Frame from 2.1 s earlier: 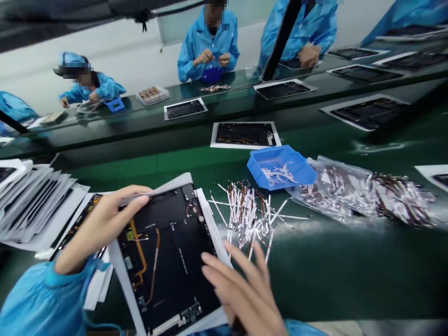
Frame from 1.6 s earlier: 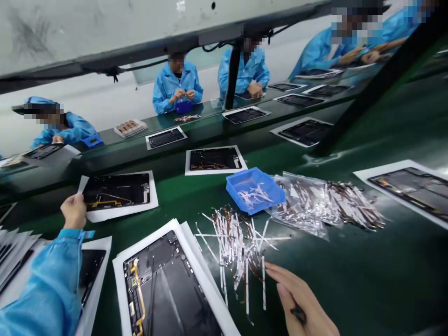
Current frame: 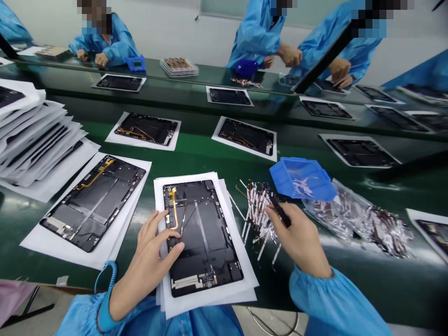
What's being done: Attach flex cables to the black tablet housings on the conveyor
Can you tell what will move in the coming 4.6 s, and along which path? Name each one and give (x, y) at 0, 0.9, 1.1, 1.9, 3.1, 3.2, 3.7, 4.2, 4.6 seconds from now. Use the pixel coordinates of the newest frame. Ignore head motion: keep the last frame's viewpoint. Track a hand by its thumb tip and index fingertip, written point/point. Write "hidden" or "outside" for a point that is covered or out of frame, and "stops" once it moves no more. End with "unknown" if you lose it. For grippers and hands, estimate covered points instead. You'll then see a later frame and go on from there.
black tweezers: (279, 210) (198, 240) (199, 238) (172, 273) (179, 257) (179, 257) (193, 287) (183, 292) (187, 290)
thin copper flex cable: (183, 220) (183, 221) (184, 223) (170, 258) (168, 266) (168, 266) (175, 268) (173, 266) (171, 267)
white backing strip: hidden hidden hidden hidden (168, 268) (167, 269) (175, 280) (172, 272) (170, 271)
left hand: (176, 241)/(179, 239) (175, 236)/(176, 237) (174, 237)/(175, 241) (160, 235)/(157, 220) (162, 277)/(159, 290) (161, 277)/(159, 288) (172, 269)/(178, 275) (170, 269)/(180, 266) (167, 273)/(178, 267)
right hand: (266, 208)/(266, 209) (185, 242)/(177, 245) (184, 243)/(179, 239) (177, 263)/(167, 263) (177, 249)/(176, 254) (178, 250)/(174, 255) (180, 270)/(177, 267) (185, 266)/(176, 267) (180, 263)/(172, 263)

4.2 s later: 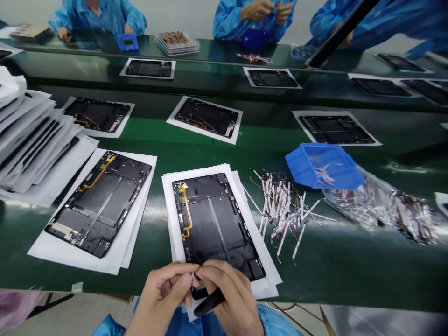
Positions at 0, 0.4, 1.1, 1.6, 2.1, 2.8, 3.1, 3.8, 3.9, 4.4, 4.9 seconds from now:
black tweezers: (209, 302) (214, 302) (226, 288) (222, 286) (220, 308) (396, 157) (206, 259) (223, 210) (221, 208) (215, 203) (215, 201)
thin copper flex cable: (194, 272) (191, 274) (193, 277) (191, 273) hidden hidden hidden (199, 232) (198, 232) stops
white backing strip: (193, 278) (191, 278) (192, 282) (190, 278) (186, 294) hidden hidden hidden hidden hidden hidden
left hand: (190, 274)/(199, 269) (187, 279)/(197, 270) (189, 282)/(196, 273) (188, 278)/(192, 268) (171, 269)/(185, 254) (188, 287)/(184, 224) unknown
right hand: (208, 272)/(197, 275) (202, 271)/(193, 270) (198, 271)/(197, 277) (197, 267)/(197, 274) (206, 291)/(189, 286) (364, 149)/(356, 158) (208, 233)/(196, 224) (202, 208)/(202, 207) (202, 206)/(202, 205) (201, 202)/(202, 203) (201, 201)/(203, 201)

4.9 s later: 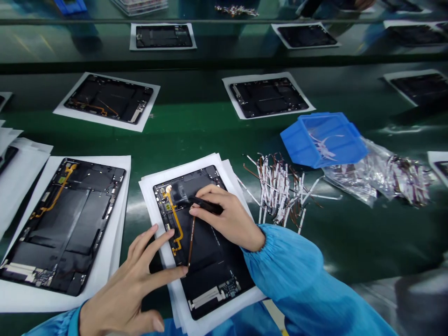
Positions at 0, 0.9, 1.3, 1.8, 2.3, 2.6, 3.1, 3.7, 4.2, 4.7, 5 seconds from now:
black tweezers: (206, 205) (215, 228) (218, 230) (219, 244) (230, 262) (220, 260) (220, 263) (235, 252) (200, 256) (211, 226) (212, 221)
thin copper flex cable: (191, 242) (191, 257) (192, 261) (190, 266) (185, 237) (182, 237) (182, 242) (180, 245) (178, 257) (188, 253) (189, 250)
left hand: (167, 329)/(185, 268) (165, 306)/(177, 272) (162, 279)/(173, 267) (183, 274)/(183, 247) (186, 248)/(183, 224) (183, 248)/(182, 223) (182, 245)/(180, 220) (181, 246)/(178, 221) (168, 286)/(162, 221) (176, 333)/(186, 274) outside/(188, 268)
right hand: (190, 208)/(192, 209) (185, 237)/(187, 237) (187, 241)/(190, 241) (187, 249)/(188, 251) (212, 269)/(203, 274) (192, 264)/(196, 265) (193, 269)/(196, 272) (211, 250)/(210, 258) (181, 250)/(175, 258) (187, 226)/(189, 229) (189, 221)/(191, 224)

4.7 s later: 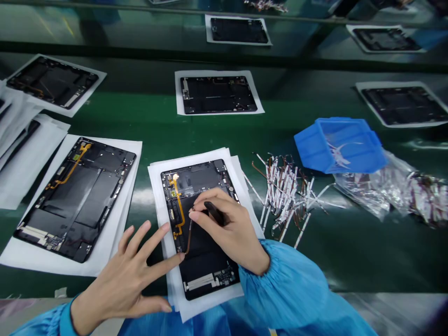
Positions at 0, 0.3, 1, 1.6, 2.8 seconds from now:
black tweezers: (215, 213) (216, 209) (213, 209) (207, 198) (200, 195)
thin copper flex cable: (189, 236) (191, 233) (191, 230) (192, 225) (193, 220)
left hand: (170, 307)/(185, 255) outside/(187, 251) outside/(188, 249) (177, 291)/(190, 249) (181, 277)/(192, 239)
right hand: (191, 210)/(193, 213) (193, 206)/(195, 209) (193, 205)/(194, 208) (197, 195)/(196, 195) (196, 194)/(193, 195)

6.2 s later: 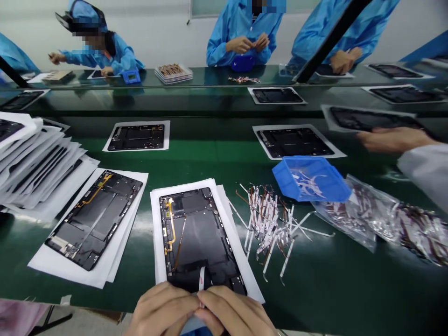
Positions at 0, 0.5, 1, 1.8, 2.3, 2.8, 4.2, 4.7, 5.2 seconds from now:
black tablet housing on white sheet: (137, 137) (137, 137) (137, 137) (137, 137) (137, 137) (137, 137) (87, 138) (74, 118) outside
black tweezers: hidden (227, 234) (329, 191) (235, 258) (235, 259) (233, 257) (117, 135) (100, 96) (8, 73)
thin copper flex cable: (180, 243) (180, 243) (180, 243) (180, 243) (180, 243) (192, 236) hidden hidden hidden
long black flex cable: (199, 291) hidden hidden (203, 247) (204, 248) hidden hidden hidden hidden
white backing strip: (202, 279) (217, 258) (310, 182) hidden hidden hidden hidden hidden hidden

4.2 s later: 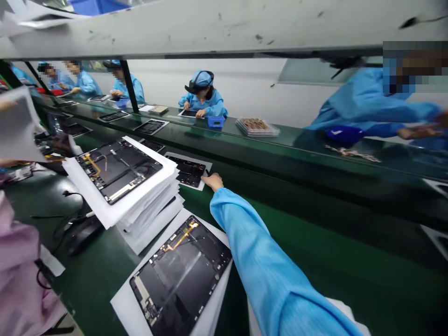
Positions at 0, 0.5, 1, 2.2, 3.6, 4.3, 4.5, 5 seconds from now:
black tablet housing on white sheet: (186, 172) (199, 161) outside (172, 264) stops
black tweezers: (207, 174) (224, 146) (356, 215) hidden outside hidden hidden hidden
right hand: (201, 176)/(206, 175) (216, 154)/(219, 148) (262, 230)/(256, 176) outside outside outside outside outside

